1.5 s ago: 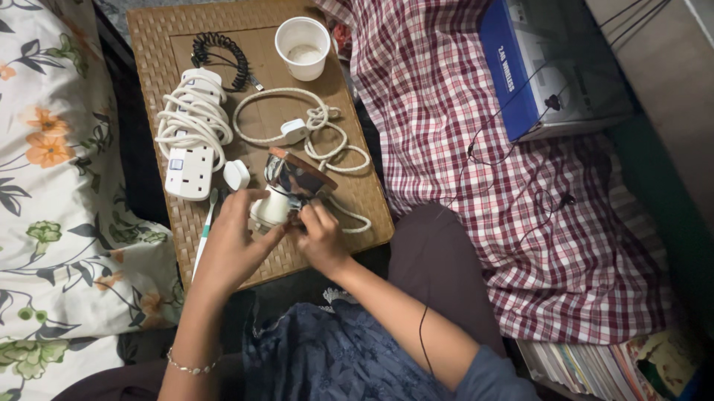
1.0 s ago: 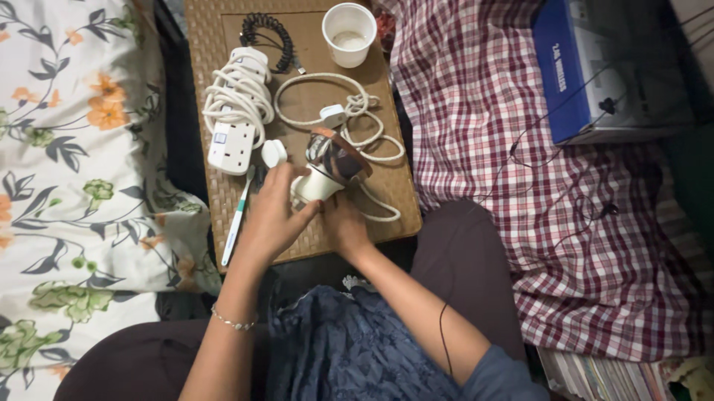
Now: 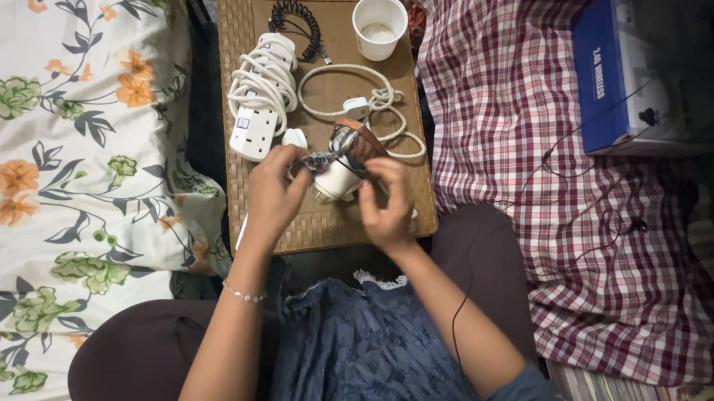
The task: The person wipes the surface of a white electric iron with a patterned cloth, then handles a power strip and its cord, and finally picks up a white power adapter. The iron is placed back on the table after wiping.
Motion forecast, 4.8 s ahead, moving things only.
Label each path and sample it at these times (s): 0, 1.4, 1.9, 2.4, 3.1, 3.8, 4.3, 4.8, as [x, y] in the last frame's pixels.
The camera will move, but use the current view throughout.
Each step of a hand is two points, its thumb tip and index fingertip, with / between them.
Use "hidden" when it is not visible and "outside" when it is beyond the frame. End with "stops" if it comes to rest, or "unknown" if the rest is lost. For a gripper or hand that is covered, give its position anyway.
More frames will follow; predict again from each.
white electric iron: [347, 162] [344, 167] [340, 169] [335, 166] [354, 144] [344, 159] [345, 159] [329, 162]
patterned cloth: [317, 163] [301, 150] [311, 166] [306, 156] [349, 164] [366, 144] [366, 155] [358, 170]
left hand: [303, 170]/[304, 160] [299, 158]/[301, 147] [323, 178]/[319, 166] [314, 164]/[312, 154] [361, 185]/[345, 149] [334, 187]/[325, 134] [330, 188]/[317, 131] [336, 190]/[304, 157]
right hand: [366, 183]/[374, 169] [381, 160]/[377, 148] [379, 161]/[375, 149] [376, 157]/[371, 147] [346, 175]/[356, 152] [377, 159]/[366, 142] [378, 159]/[365, 151] [366, 173]/[348, 142]

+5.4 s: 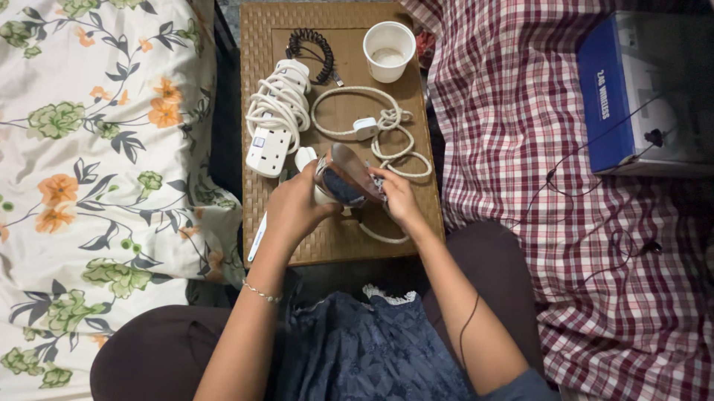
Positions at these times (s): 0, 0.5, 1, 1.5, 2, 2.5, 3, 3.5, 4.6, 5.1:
patterned cloth: [378, 186] hidden hidden hidden [389, 201] [378, 187] [358, 183] [360, 202] hidden [403, 207]
left hand: [339, 208]/[318, 162] [335, 209]/[320, 182] [331, 211]/[321, 180] [333, 210]/[321, 183] [341, 208]/[321, 187] [346, 205]/[318, 190] [346, 196]/[328, 189] [356, 215]/[337, 196] [372, 228]/[326, 210] [369, 224]/[327, 208]
right hand: [384, 181]/[369, 169] [338, 182]/[326, 153] [321, 138]/[315, 155] [371, 171]/[364, 163] [391, 194]/[384, 185] [378, 202]/[388, 173] [365, 205]/[363, 174] [369, 215]/[362, 203] [372, 228]/[366, 212] [397, 185]/[404, 186]

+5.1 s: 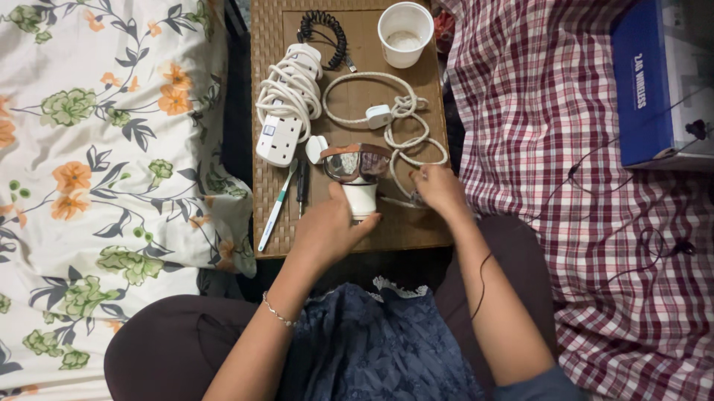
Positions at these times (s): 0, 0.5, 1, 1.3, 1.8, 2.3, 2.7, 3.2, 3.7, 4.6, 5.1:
patterned cloth: [417, 197] [409, 184] [444, 171] [408, 197] [401, 225] [389, 222] [399, 212] [400, 212] [431, 173] [452, 145] [457, 147]
braided iron cord with plug: [388, 116] [390, 117] [403, 99] [400, 108] [318, 137] [346, 146] [335, 139] [319, 144] [290, 132] [226, 136] [266, 139]
left hand: [379, 217]/[336, 199] [381, 221]/[352, 222] [361, 194]/[328, 197] [344, 165]/[340, 153] [341, 173]/[343, 157] [342, 176]/[298, 110] [344, 185]/[340, 163] [341, 177]/[322, 182] [243, 136]/[256, 141] [145, 142]/[183, 140] [171, 129]/[187, 116]
right hand: [411, 174]/[418, 176] [406, 194]/[409, 186] [427, 154]/[431, 148] [393, 185]/[388, 174] [368, 211]/[363, 194] [369, 203]/[366, 187] [377, 187]/[377, 170] [377, 188]/[377, 172] [416, 141]/[420, 136] [445, 118]/[451, 122] [465, 120]/[463, 121]

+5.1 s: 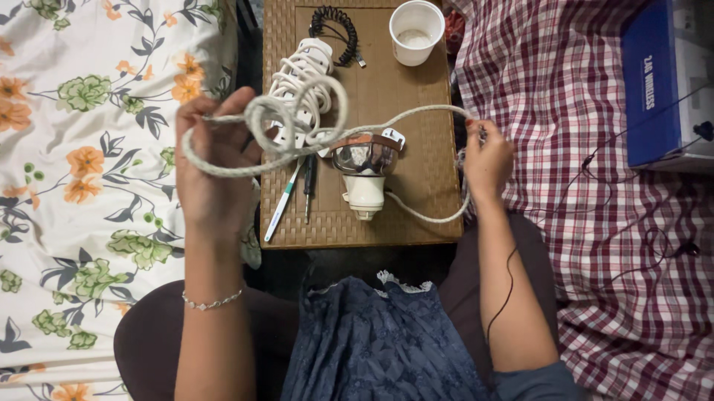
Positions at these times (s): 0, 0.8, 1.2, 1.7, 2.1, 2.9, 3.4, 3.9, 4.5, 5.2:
patterned cloth: [466, 150] [386, 227] [457, 178] [512, 138] [486, 163] [413, 189] [459, 218] [527, 273] [469, 211] [440, 181]
braided iron cord with plug: [284, 128] [366, 189] [446, 154] [440, 123] [421, 134] [402, 133] [427, 150] [484, 192] [438, 168] [411, 156]
left hand: [195, 116]/[210, 104] [363, 188]/[373, 167] [380, 216]/[369, 163] [342, 168]/[341, 144] [334, 178]/[329, 161] [385, 177]/[381, 161] [375, 162]/[371, 120] [399, 172]/[404, 147] [390, 185]/[388, 170] [390, 180]/[389, 180]
right hand: [476, 124]/[474, 125] [360, 196]/[352, 160] [471, 119]/[463, 109] [515, 105]/[513, 101] [480, 127]/[470, 129] [403, 180]/[394, 144] [448, 176]/[439, 166] [532, 226]/[526, 220] [452, 149]/[445, 130] [447, 158]/[461, 113]

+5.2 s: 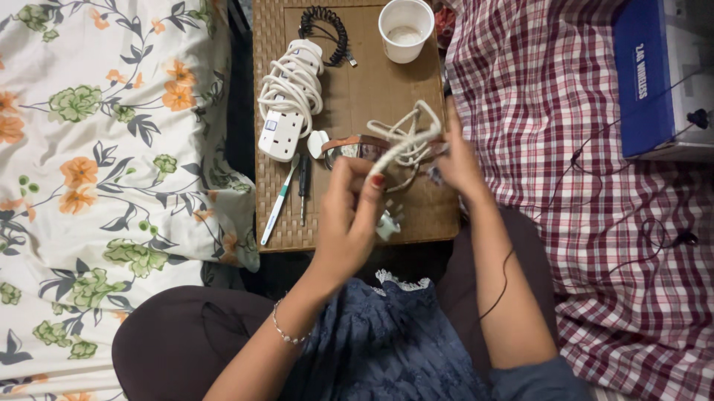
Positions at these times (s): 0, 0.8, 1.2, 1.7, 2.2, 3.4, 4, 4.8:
white electric iron: [357, 156] [357, 156] [357, 156] [357, 156] [375, 168] [377, 101] stops
patterned cloth: [435, 174] [484, 203] [507, 168] [521, 130] hidden [437, 154] [374, 177] hidden
braided iron cord with plug: [402, 150] [386, 146] [393, 117] [398, 133] [376, 124] [420, 109] [429, 111] [429, 111]
white and green toothbrush: [279, 200] [279, 200] [279, 200] [279, 200] [279, 200] [279, 200] [279, 200] [357, 214]
black screwdriver: [303, 184] [303, 184] [303, 184] [303, 184] [303, 184] [303, 184] [303, 184] [333, 190]
left hand: [377, 176]/[376, 177] [380, 172]/[383, 158] [362, 171]/[367, 160] [336, 170]/[322, 167] [381, 215]/[361, 210] [344, 114]/[345, 111] [285, 157]/[273, 152] [338, 218]/[343, 209]
right hand: [441, 150]/[454, 104] [475, 184]/[443, 163] [494, 132]/[492, 129] [520, 113]/[547, 95] [411, 131]/[396, 120] [424, 153]/[420, 131] [360, 181]/[371, 176] [342, 207]/[349, 198]

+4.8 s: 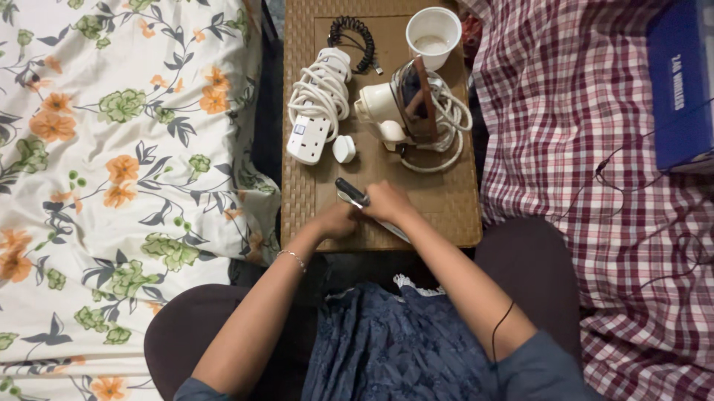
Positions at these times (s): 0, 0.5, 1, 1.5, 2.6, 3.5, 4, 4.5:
patterned cloth: hidden hidden hidden [396, 203] [430, 202] [462, 174] [488, 179] [494, 174]
white power strip with cord: [318, 106] [322, 106] [326, 129] [326, 166] [378, 215] [391, 159] [411, 197] [417, 178]
white and green toothbrush: [377, 218] [453, 187] [456, 181] [455, 182] [455, 182] hidden hidden hidden
black screwdriver: [354, 194] [404, 180] [406, 175] [420, 172] [420, 172] hidden hidden hidden
left hand: [360, 222]/[365, 213] [327, 162]/[290, 134] [337, 178]/[310, 150] [309, 188]/[319, 191] [339, 202]/[328, 170] [375, 192]/[396, 203] [282, 150]/[297, 162] [349, 197]/[351, 160]
right hand: [364, 211]/[371, 203] [424, 187]/[423, 181] [428, 188]/[423, 177] [372, 205]/[384, 215] [416, 235]/[407, 225] [438, 194]/[427, 173] [470, 215]/[455, 193] [476, 203]/[458, 182]

